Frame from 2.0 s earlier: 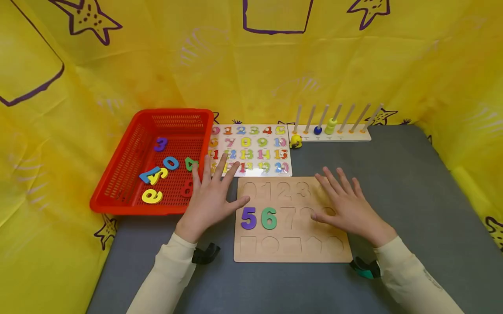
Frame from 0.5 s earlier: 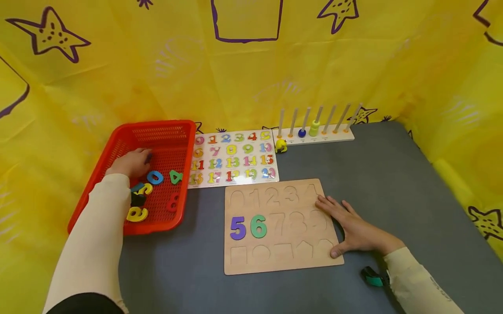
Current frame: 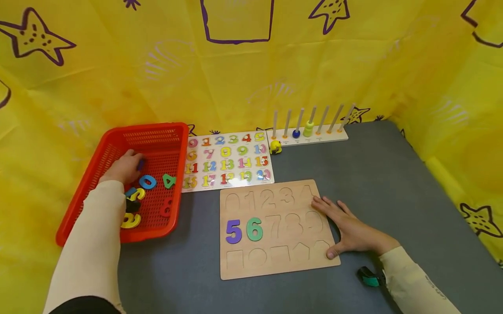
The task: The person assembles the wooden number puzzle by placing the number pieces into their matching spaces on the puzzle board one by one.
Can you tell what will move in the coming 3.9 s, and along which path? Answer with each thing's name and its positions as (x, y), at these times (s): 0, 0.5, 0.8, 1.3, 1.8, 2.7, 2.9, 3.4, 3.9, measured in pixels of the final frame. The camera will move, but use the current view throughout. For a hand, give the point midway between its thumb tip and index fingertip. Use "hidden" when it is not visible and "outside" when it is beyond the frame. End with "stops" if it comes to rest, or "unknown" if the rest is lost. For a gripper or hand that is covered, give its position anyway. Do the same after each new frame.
purple number 3 piece: (141, 164) (145, 162) (146, 166) (147, 165) (157, 144) (269, 197) (277, 199) (289, 199) (289, 198)
left hand: (137, 164) (139, 159) (141, 160) (146, 168) (157, 143) (271, 197) (280, 199) (291, 199) (290, 199)

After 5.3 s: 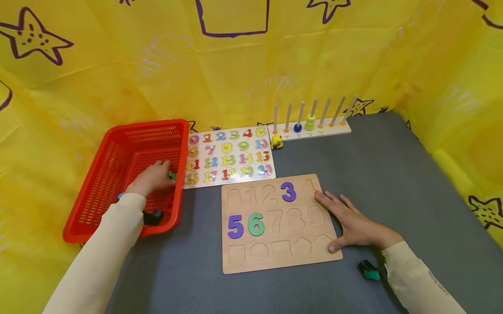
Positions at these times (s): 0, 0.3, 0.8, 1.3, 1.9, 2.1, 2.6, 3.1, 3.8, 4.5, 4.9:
green number 4 piece: (171, 176) (171, 176) (172, 175) (172, 168) (173, 153) (201, 163) (269, 181) (310, 190) (312, 191) (309, 190) (309, 188)
left hand: (171, 174) (169, 176) (171, 175) (172, 166) (174, 151) (202, 162) (273, 182) (311, 187) (314, 191) (307, 191) (263, 162)

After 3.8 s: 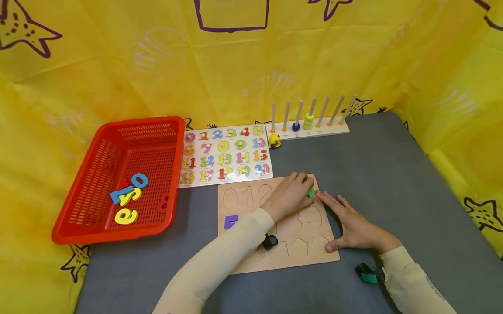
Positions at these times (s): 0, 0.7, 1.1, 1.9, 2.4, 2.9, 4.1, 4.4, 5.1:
blue number 0 piece: (139, 181) (139, 181) (139, 181) (141, 184) (143, 178) (151, 156) (229, 197) stops
left hand: (312, 192) (305, 192) (261, 163) (143, 172) (140, 179) (150, 156) (230, 198) (232, 199) (233, 202)

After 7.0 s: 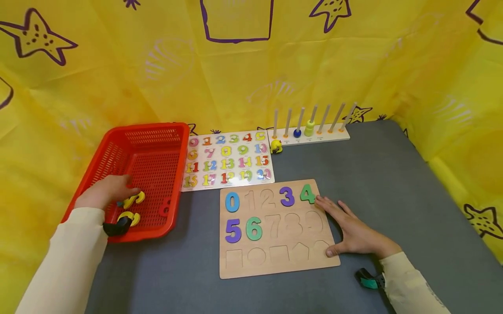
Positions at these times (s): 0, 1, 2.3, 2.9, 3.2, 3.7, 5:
blue number 7 piece: (120, 203) (149, 182) (213, 175) (268, 221) (273, 227) stops
left hand: (128, 186) (146, 182) (209, 179) (267, 226) (273, 232) (275, 231) (211, 188)

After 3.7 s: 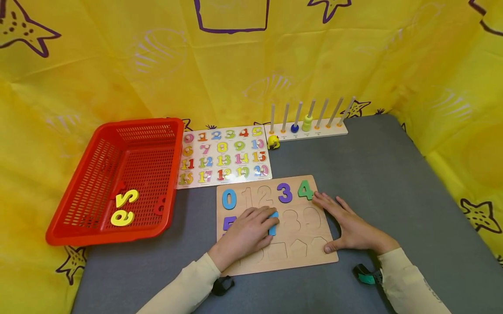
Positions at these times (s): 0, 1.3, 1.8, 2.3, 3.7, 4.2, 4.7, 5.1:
yellow number 2 piece: (127, 198) (127, 198) (127, 198) (131, 198) (158, 170) (161, 171) (164, 147) (188, 145)
left hand: (273, 229) (207, 187) (146, 179) (126, 205) (156, 171) (159, 172) (160, 148) (181, 137)

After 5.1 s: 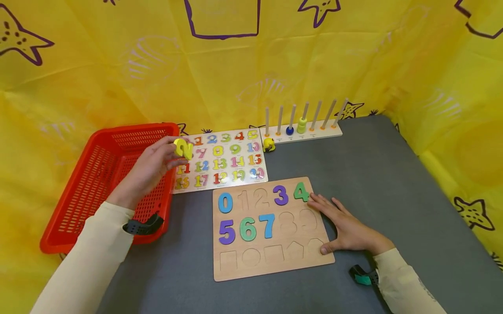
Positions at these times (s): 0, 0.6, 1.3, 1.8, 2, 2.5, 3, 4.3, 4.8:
yellow number 2 piece: (183, 149) (235, 176) (260, 199) (265, 202) (263, 195) (258, 195) (257, 193) (262, 198) (261, 198)
left hand: (176, 142) (234, 173) (262, 201) (266, 204) (264, 196) (262, 192) (255, 208) (249, 208) (173, 172)

